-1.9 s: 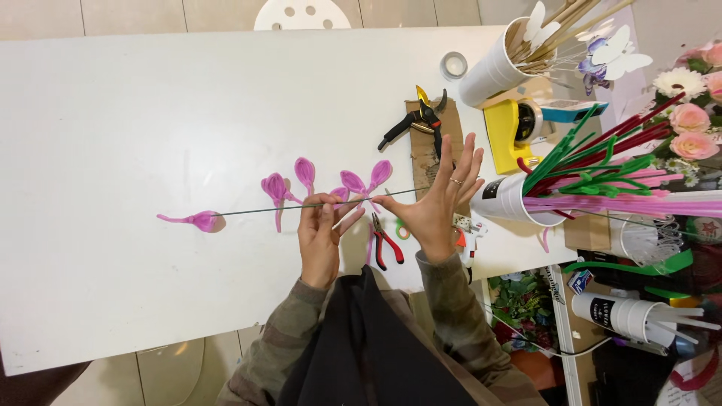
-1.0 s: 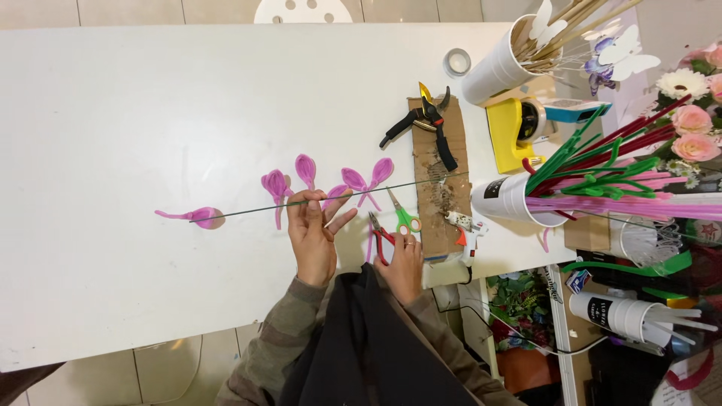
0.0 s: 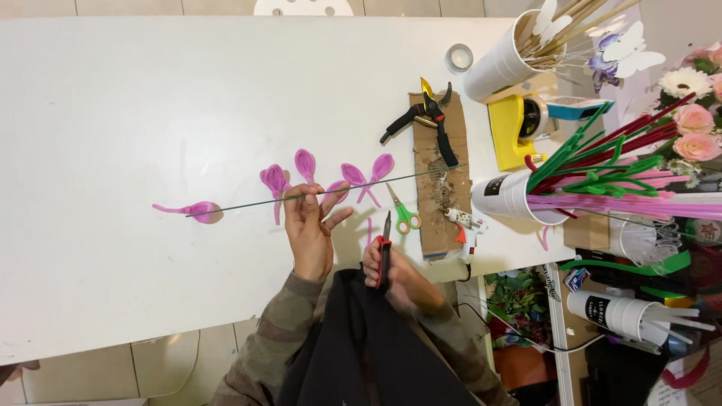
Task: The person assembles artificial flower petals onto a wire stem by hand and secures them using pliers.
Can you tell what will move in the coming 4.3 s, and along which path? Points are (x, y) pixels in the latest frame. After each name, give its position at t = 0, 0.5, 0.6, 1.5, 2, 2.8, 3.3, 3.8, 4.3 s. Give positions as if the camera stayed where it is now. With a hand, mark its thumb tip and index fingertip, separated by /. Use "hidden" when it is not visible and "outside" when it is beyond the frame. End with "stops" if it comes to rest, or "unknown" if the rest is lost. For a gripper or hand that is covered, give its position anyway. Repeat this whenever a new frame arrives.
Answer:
red and black needle-nose pliers: (385, 245) (367, 227) (375, 233) (372, 280) (371, 259) (376, 229) (368, 222) (370, 218) (364, 224)
right hand: (390, 272)/(374, 256) (361, 248)/(363, 232) (362, 252)/(358, 232) (370, 305)/(357, 277) (372, 268)/(376, 259) (396, 273)/(388, 259) (384, 270)/(388, 256) (372, 259)/(371, 242) (367, 264)/(372, 257)

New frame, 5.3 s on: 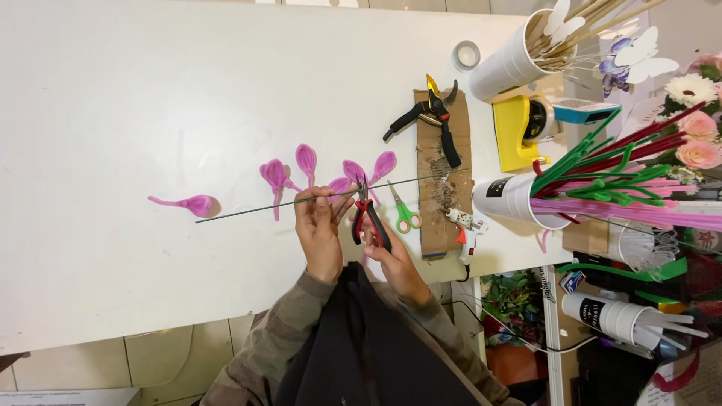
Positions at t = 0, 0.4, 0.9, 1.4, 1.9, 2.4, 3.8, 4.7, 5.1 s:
red and black needle-nose pliers: (367, 211) (369, 209) (371, 212) (374, 213) (382, 216) (379, 214) (381, 225) (376, 228) (372, 231)
green wire stem: (329, 196) (331, 197) (335, 197) (343, 199) (351, 203) (358, 199) (370, 215) (366, 217) (365, 219)
left hand: (318, 196)/(324, 196) (321, 197)/(326, 195) (326, 196)/(331, 196) (332, 197)/(338, 198) (340, 202)/(346, 202) (334, 200)/(340, 200) (388, 222)/(380, 216) (379, 222)/(376, 216) (375, 221)/(374, 215)
right hand: (365, 249)/(364, 240) (363, 245)/(369, 245) (370, 233)/(364, 211) (383, 220)/(362, 221) (371, 217)/(366, 230) (374, 216)/(373, 223) (380, 227)/(381, 238) (375, 230)/(372, 240) (369, 231)/(369, 243)

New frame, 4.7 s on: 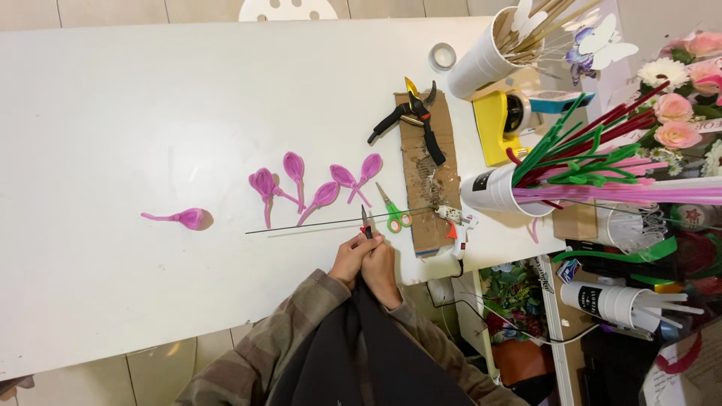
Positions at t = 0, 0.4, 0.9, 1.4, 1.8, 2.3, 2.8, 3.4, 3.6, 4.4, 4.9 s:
red and black needle-nose pliers: (367, 230) (363, 234) (366, 234) (369, 227) (366, 231) (374, 246) (428, 220) (421, 220) stops
green wire stem: (355, 220) (355, 222) (359, 221) (351, 215) (318, 219) (308, 206) (327, 197) (340, 229) (340, 221) (347, 216) (351, 208)
short green wire piece: hidden hidden hidden hidden (404, 208) (404, 208) (404, 208) (408, 206) (402, 210) (378, 220) (381, 215)
left hand: (367, 223)/(365, 218) (363, 222)/(363, 217) (355, 219)/(357, 216) (340, 211)/(349, 218) (337, 212)/(351, 214) (321, 211)/(334, 224) (346, 238)/(336, 253) (352, 249)/(349, 253) (350, 250)/(351, 254) (353, 256)/(353, 253) (355, 260)/(354, 256)
right hand: (364, 231)/(363, 242) (359, 234)/(361, 246) (361, 231)/(364, 237) (363, 227)/(362, 239) (366, 232)/(354, 242) (378, 248)/(362, 259) (415, 229)/(433, 219) (386, 241)/(392, 242) (390, 243)/(396, 244) (359, 245)/(360, 242) (359, 244)/(360, 242)

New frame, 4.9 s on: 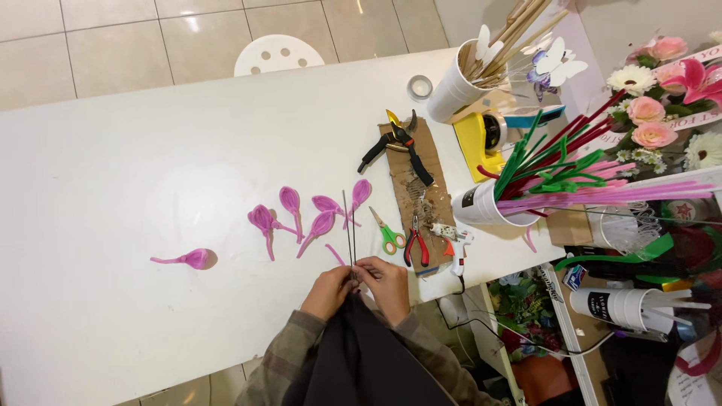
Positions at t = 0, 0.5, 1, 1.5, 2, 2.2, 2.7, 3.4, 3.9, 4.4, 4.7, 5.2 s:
green wire stem: (347, 233) (358, 241) (360, 259) (351, 270) (352, 277) (354, 276) (382, 248) (351, 244) (371, 246) (392, 247) (357, 237) (351, 245)
short green wire piece: (353, 235) (360, 242) (367, 257) hidden hidden hidden (390, 238) (422, 202) (441, 181) stops
left hand: (355, 284)/(354, 280) (349, 277)/(351, 274) (352, 270)/(352, 272) (350, 269)/(355, 269) (350, 271)/(355, 272) (353, 275)/(356, 276) (369, 292)/(368, 290) (356, 274)/(361, 273) (362, 277)/(369, 278) (373, 293)/(380, 291) (350, 280)/(357, 278) (328, 292)/(338, 287)
right hand: (355, 267)/(356, 265) (355, 264)/(357, 261) (357, 266)/(356, 267) (357, 274)/(352, 271) (356, 275)/(352, 272) (358, 276)/(353, 274) (378, 258)/(376, 257) (435, 221)/(437, 205) (377, 250)/(372, 235) (379, 270)/(373, 269) (399, 284)/(404, 289) (348, 285)/(350, 283)

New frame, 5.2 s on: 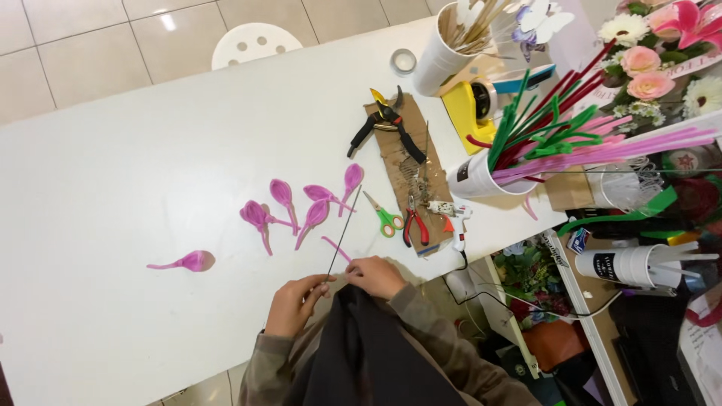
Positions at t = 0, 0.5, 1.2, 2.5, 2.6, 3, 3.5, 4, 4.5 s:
green wire stem: (342, 236) (320, 232) (326, 218) (305, 257) (284, 247) (307, 262) (296, 267) (294, 272) (301, 271)
short green wire piece: (426, 160) (419, 160) (423, 162) (430, 184) stops
left hand: (324, 286)/(334, 279) (323, 288)/(326, 285) (326, 275)/(326, 270) (297, 251)/(302, 250) (284, 250)/(291, 247) (308, 261)/(312, 251) (299, 268)/(302, 259) (296, 273)/(299, 266) (304, 273)/(308, 266)
right hand: (345, 275)/(347, 274) (407, 194)/(408, 190) (421, 167)/(434, 162) (322, 266)/(321, 284) (325, 276)/(324, 293) (516, 186)/(512, 179) (478, 149)/(482, 150) (547, 163)/(555, 167) (508, 149)/(520, 141)

